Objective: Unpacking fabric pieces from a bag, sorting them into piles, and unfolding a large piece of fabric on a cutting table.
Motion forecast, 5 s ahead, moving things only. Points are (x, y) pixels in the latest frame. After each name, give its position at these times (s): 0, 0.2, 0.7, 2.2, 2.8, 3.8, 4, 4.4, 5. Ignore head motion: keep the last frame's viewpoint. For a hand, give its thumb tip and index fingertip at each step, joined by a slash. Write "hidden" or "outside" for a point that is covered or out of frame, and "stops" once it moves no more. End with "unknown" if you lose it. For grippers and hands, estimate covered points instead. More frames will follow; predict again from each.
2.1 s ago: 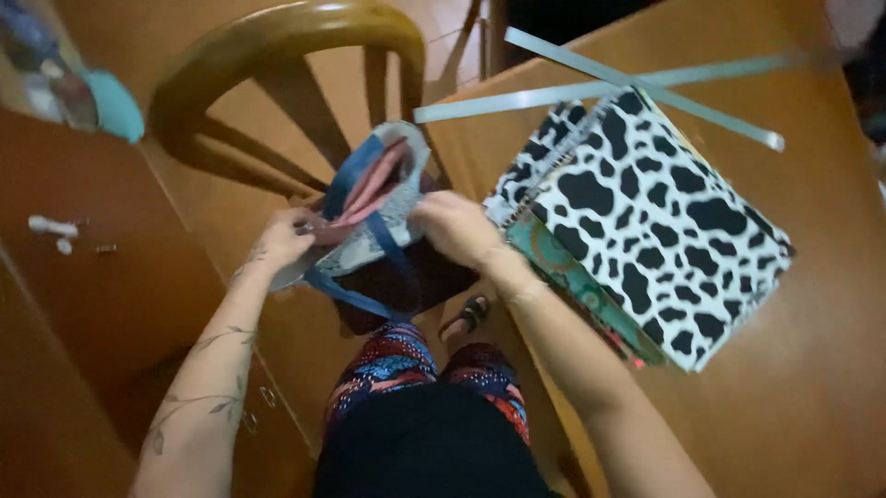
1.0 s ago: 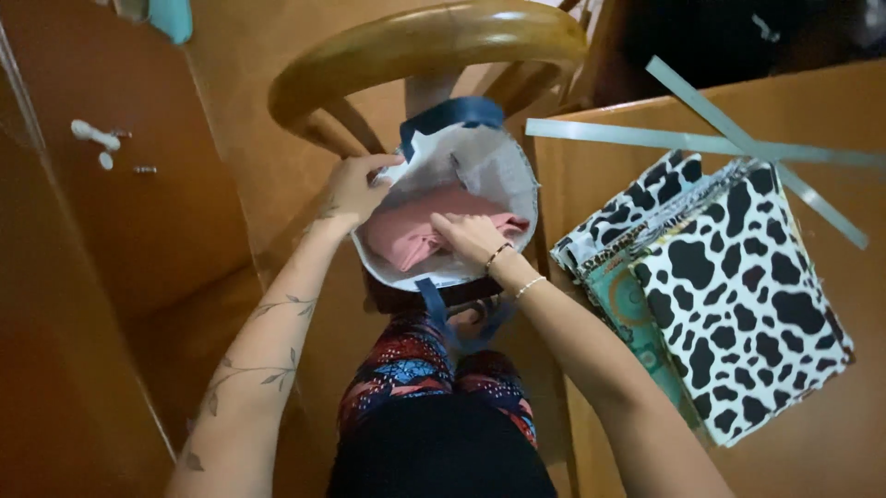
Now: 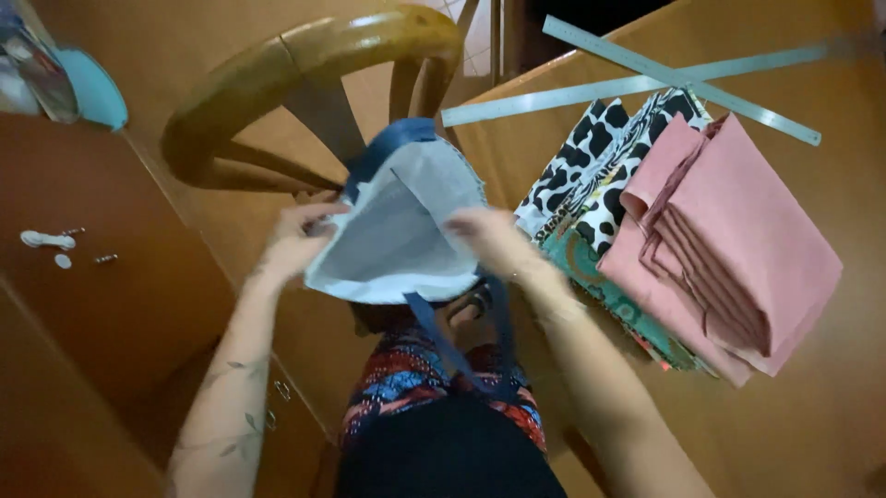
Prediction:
gray tote bag with blue handles: (399, 228) (443, 224) (418, 217) (339, 236) (379, 268) (385, 234) (394, 236) (497, 365) (497, 365)
folded pink fabric: (720, 242) (720, 242) (720, 242) (720, 242) (720, 242) (720, 242) (720, 242) (720, 242) (689, 233)
metal scissors: hidden hidden hidden (719, 261) (714, 253) (714, 253) (714, 253) (714, 253) (785, 316)
left hand: (337, 225)/(347, 209) (369, 249)/(381, 222) (365, 235)/(374, 200) (381, 220)/(360, 228) (322, 191)/(303, 199) (316, 214)/(298, 219) (314, 216)/(297, 220) (599, 210)/(616, 185) (648, 314)/(699, 281)
right hand: (471, 232)/(460, 223) (412, 227)/(412, 223) (392, 218)/(391, 204) (657, 323)/(663, 315) (452, 270)/(437, 243) (459, 274)/(461, 268) (438, 254)/(438, 249) (682, 289)/(694, 283) (758, 345)/(727, 345)

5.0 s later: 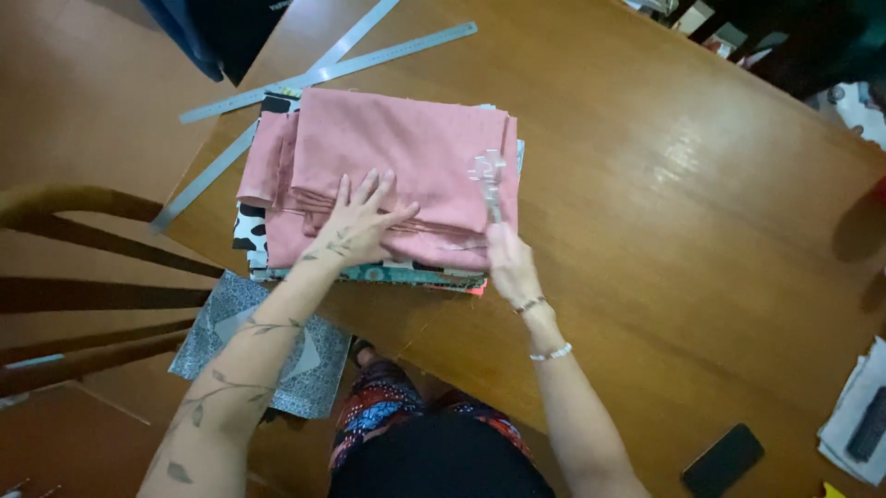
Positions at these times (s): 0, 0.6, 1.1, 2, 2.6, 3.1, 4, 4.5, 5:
folded pink fabric: (388, 177) (307, 279) (181, 384) (252, 334) stops
metal scissors: (490, 187) (501, 211) (316, 251) (359, 255) (540, 235) (544, 268) (654, 381) (729, 470) (713, 444)
left hand: (394, 264)/(412, 209) (210, 275)/(226, 260) (137, 383)/(152, 390) (262, 340)/(265, 330) (316, 252)/(311, 255) (342, 246)/(334, 255) (432, 294)/(433, 300) (404, 264)/(412, 275) (404, 272)/(403, 263)
right hand: (492, 226)/(488, 242) (495, 253)/(495, 278) (319, 301)/(327, 321) (351, 301)/(351, 311) (523, 263)/(525, 270) (541, 287)/(549, 287) (659, 409)/(660, 401) (741, 493)/(757, 497) (751, 474)/(767, 477)

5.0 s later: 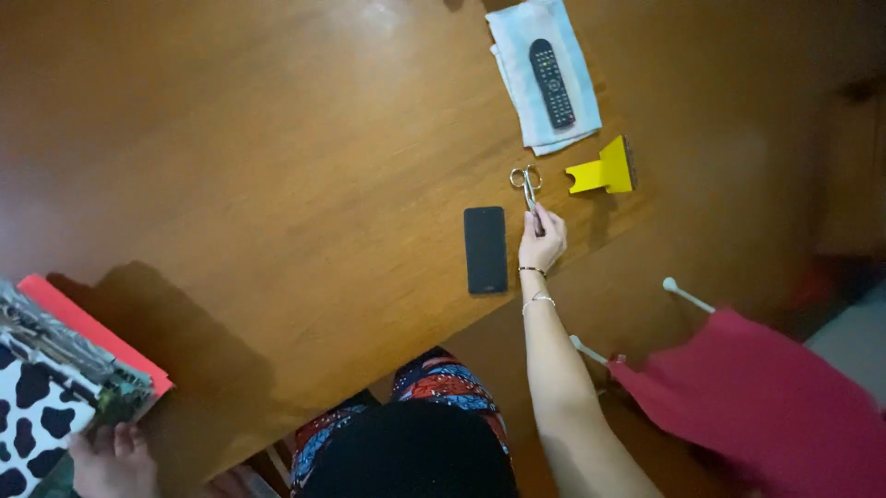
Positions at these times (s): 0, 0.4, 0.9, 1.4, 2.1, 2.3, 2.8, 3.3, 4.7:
metal scissors: (530, 195) (549, 179) (613, 137) stops
cow-print fabric: (35, 422) (35, 422) (35, 422) outside (20, 407) (126, 408) (127, 385) (98, 404) (14, 442)
turquoise circle-patterned fabric: (122, 415) (122, 415) (122, 415) (93, 486) (117, 453) (89, 388) (69, 347) (78, 350) (151, 277)
cow-print fabric: hidden hidden hidden hidden outside outside outside outside (54, 234)
left hand: (87, 437)/(89, 424) (65, 442)/(84, 440) outside outside outside outside outside outside outside
right hand: (529, 213)/(538, 204) (510, 208)/(521, 197) (317, 272)/(306, 272) outside outside (134, 366)/(201, 349) (150, 390)/(205, 351) (141, 400)/(165, 363) (234, 297)/(260, 259)

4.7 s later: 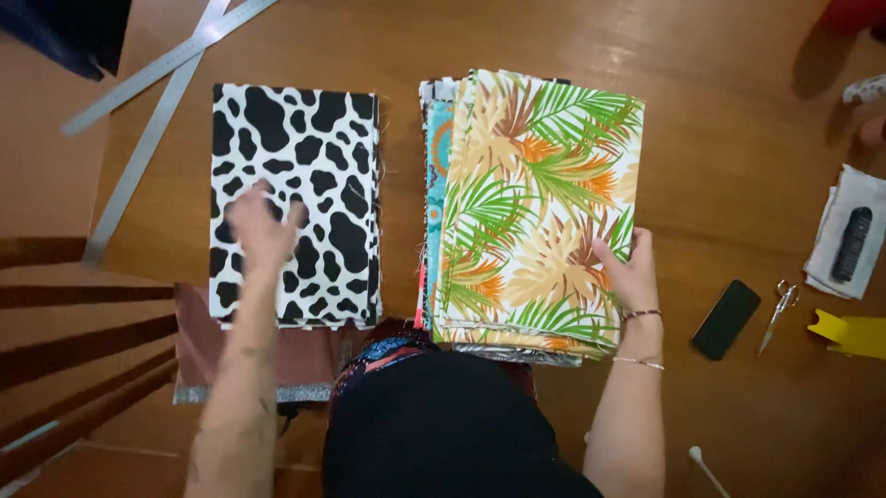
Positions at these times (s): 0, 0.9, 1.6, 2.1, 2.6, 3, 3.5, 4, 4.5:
tropical leaf-print fabric: (537, 210) (526, 223) (507, 209) (577, 50) (549, 5) (550, 39) stops
zebra-print fabric: hidden (623, 168) (623, 168) (623, 168) (527, 217) (551, 211) (654, 219) (593, 204) (551, 218)
small white plastic bottle: hidden hidden hidden hidden hidden hidden (538, 138) (501, 160) (549, 156)
left hand: (302, 208)/(268, 184) (458, 223)/(452, 213) (432, 211)/(424, 199) (467, 196)/(448, 168) (472, 249)/(457, 227) (516, 226)/(484, 200) (627, 299)/(652, 257) (491, 168)/(503, 132) (524, 185)/(512, 148)
right hand: (587, 244)/(618, 232) (596, 284)/(593, 284) (572, 276)/(586, 248) (593, 130)/(607, 114) (506, 34)/(505, 25) (591, 204)/(621, 195) (610, 243)/(608, 239) (646, 225)/(660, 204) (578, 184)/(615, 154)

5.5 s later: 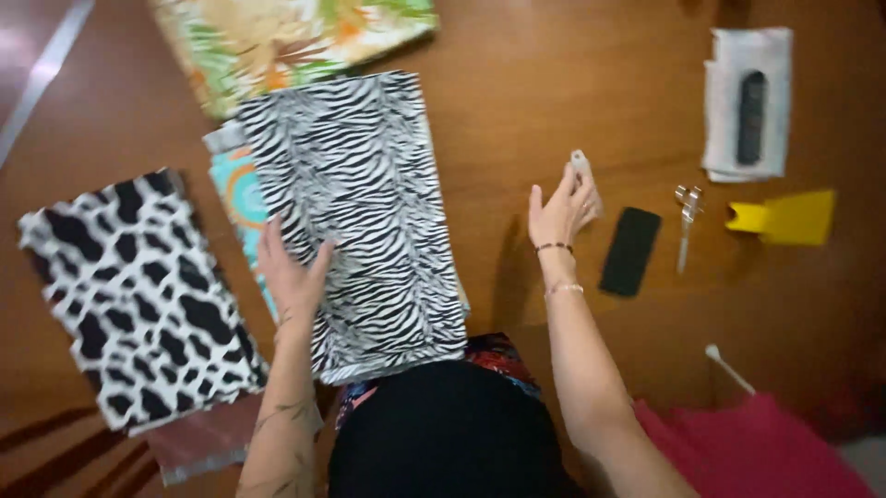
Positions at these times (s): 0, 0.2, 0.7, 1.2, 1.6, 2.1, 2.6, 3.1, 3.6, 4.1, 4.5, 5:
zebra-print fabric: (360, 228) (367, 225) (316, 225) (145, 297) (124, 303) stops
turquoise circle-patterned fabric: (242, 201) (242, 201) (242, 201) (242, 201) (242, 201) (345, 232) (340, 233) (336, 243) (279, 254) (261, 228) (289, 230) (316, 239)
neon pink and white striped fabric: hidden hidden hidden (273, 369) (273, 369) (273, 369) (324, 371) (377, 374) (327, 328) (275, 290) (347, 220) (330, 0)
left hand: (330, 246)/(279, 215) (308, 247)/(275, 231) (259, 269)/(259, 260) (106, 342)/(95, 340) (203, 294)/(181, 286) (300, 280)/(269, 255) (294, 276)/(272, 255) (276, 270)/(278, 263) (225, 261)/(286, 269) (220, 264)/(286, 262) (254, 266)/(276, 270) (279, 263)/(279, 280)
right hand: (536, 191)/(571, 170) (446, 203)/(465, 190) (378, 223)/(400, 197) (224, 297)/(221, 264) (351, 224)/(356, 192) (433, 242)/(457, 220) (419, 236)/(440, 217) (392, 240)/(444, 255) (310, 425)/(301, 315) (294, 327)/(305, 245) (425, 229)/(442, 191) (448, 59)/(426, 63)

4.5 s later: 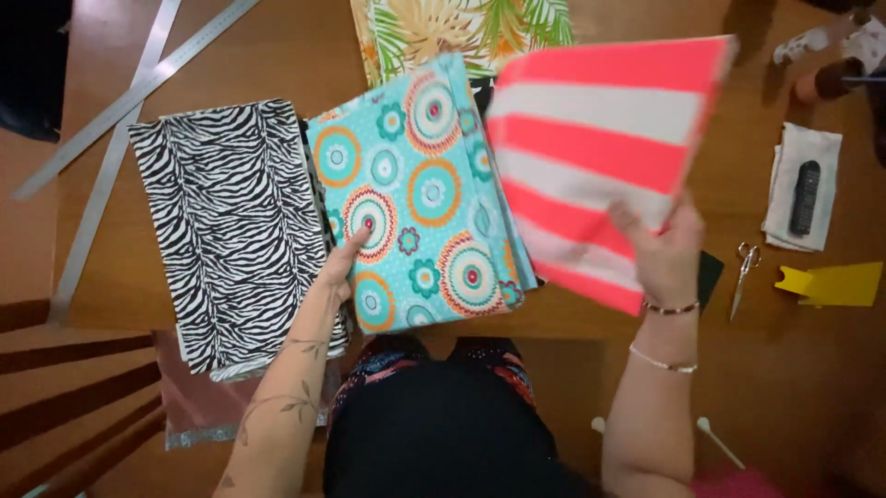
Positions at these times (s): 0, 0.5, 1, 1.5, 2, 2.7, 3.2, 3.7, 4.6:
turquoise circle-patterned fabric: (415, 201) (420, 219) (425, 212) (421, 204) (421, 207) (426, 201) (425, 191) (433, 209) (343, 197)
neon pink and white striped fabric: (602, 166) (582, 21) outside outside outside (490, 29) stops
left hand: (375, 226)/(380, 237) (381, 233)/(366, 251) (390, 217)/(375, 240) (386, 214)/(356, 224) (390, 213)/(368, 239) (368, 223)/(360, 243) (367, 225)/(371, 231) (398, 225)/(381, 230) (293, 231)/(286, 234)
right hand: (598, 205)/(620, 177) (621, 85)/(592, 87) (534, 21)/(526, 20) (644, 49)/(640, 37) (481, 35)/(481, 41) (474, 197)/(485, 194) (511, 205)/(509, 167) (498, 237)/(511, 221) (434, 219)/(438, 206)

